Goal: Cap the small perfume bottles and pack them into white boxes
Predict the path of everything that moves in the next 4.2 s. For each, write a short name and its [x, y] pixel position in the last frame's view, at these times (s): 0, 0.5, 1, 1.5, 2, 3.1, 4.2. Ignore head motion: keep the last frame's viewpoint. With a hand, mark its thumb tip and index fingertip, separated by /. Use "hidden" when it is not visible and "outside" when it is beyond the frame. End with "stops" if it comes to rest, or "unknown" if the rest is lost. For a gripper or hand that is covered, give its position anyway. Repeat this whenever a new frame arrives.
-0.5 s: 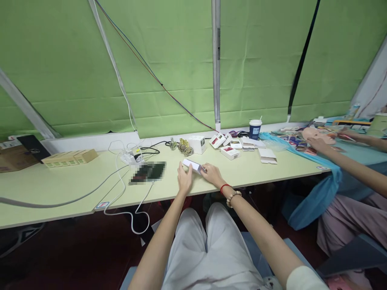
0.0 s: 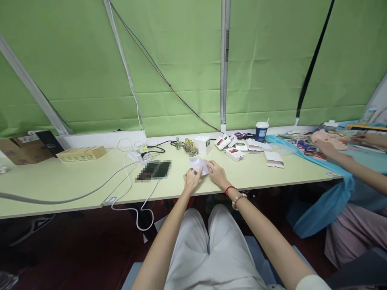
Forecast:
white paper box: [199, 165] [198, 165] [200, 167] [203, 169] [203, 169] [206, 172] [206, 178]
right hand: [207, 167]/[203, 161] [201, 172]/[201, 167] [203, 171]/[204, 164] [207, 168]/[208, 160] stops

